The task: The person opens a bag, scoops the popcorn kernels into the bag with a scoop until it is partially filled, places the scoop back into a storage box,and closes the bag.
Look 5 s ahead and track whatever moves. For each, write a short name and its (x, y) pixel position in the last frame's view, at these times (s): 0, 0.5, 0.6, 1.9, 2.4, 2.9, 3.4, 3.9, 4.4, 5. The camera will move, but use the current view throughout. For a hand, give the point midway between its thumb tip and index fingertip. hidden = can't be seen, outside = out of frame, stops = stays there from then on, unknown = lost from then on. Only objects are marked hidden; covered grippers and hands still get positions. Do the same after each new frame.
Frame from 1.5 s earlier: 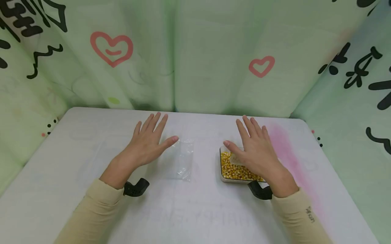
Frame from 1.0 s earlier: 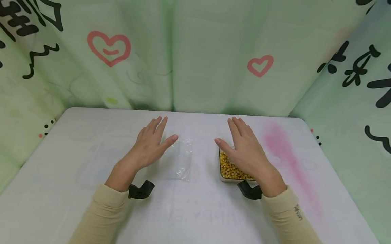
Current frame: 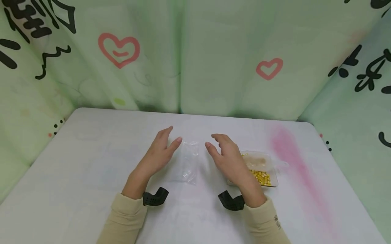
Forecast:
clear plastic bag: (184, 163) (184, 163) (184, 163) (184, 162) (188, 157) (191, 147) (199, 147) (203, 148) (206, 141) (216, 141)
left hand: (182, 133) (181, 139) (181, 139) (179, 143) (185, 144) (190, 138) (197, 130) (197, 131) (207, 135) (220, 143)
right hand: (214, 140) (205, 149) (204, 149) (202, 152) (205, 148) (208, 142) (213, 137) (221, 133) stops

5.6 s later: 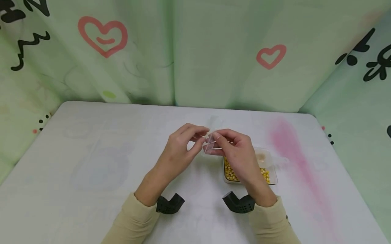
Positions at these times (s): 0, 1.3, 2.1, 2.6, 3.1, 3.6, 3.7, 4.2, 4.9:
left hand: (211, 136) (218, 143) (217, 143) (217, 143) (217, 144) (218, 144) (218, 143) (214, 143) (213, 143)
right hand: (216, 135) (219, 138) (219, 139) (220, 139) (221, 141) (222, 142) (222, 142) (221, 142) (216, 139)

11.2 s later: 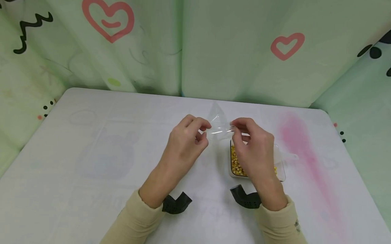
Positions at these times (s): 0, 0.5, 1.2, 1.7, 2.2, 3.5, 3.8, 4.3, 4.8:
clear plastic bag: (218, 126) (217, 130) (217, 129) (217, 127) (219, 126) (219, 141) stops
left hand: (210, 132) (218, 129) (212, 127) (211, 128) (211, 131) (227, 139) (222, 133) (211, 128) (219, 136)
right hand: (239, 126) (231, 128) (235, 127) (233, 128) (236, 128) (233, 130) (235, 129) (239, 128) (239, 130)

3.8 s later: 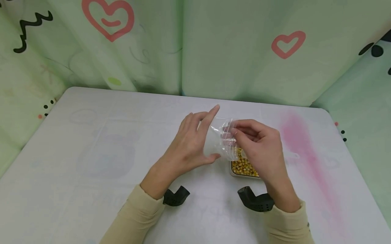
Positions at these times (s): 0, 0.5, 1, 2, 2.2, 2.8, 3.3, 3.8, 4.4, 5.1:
left hand: (222, 132) (211, 127) (219, 135) (231, 140) (229, 140) (231, 142) (228, 140) (225, 139) (225, 142) (226, 143)
right hand: (236, 128) (240, 127) (239, 129) (232, 132) (232, 132) (233, 132) (233, 130) (240, 129) (275, 130) (302, 134)

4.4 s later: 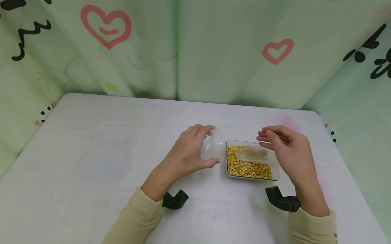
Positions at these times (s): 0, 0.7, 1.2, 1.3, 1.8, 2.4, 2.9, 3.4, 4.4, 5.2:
translucent plastic scoop: (259, 155) (259, 155) (259, 155) (259, 155) (261, 155) (261, 152) (258, 151) (267, 152) (264, 151) (276, 151)
right hand: (267, 131) (293, 135) (290, 143) (288, 146) (283, 149) (287, 143) (283, 144) (294, 144) (291, 144) (305, 143)

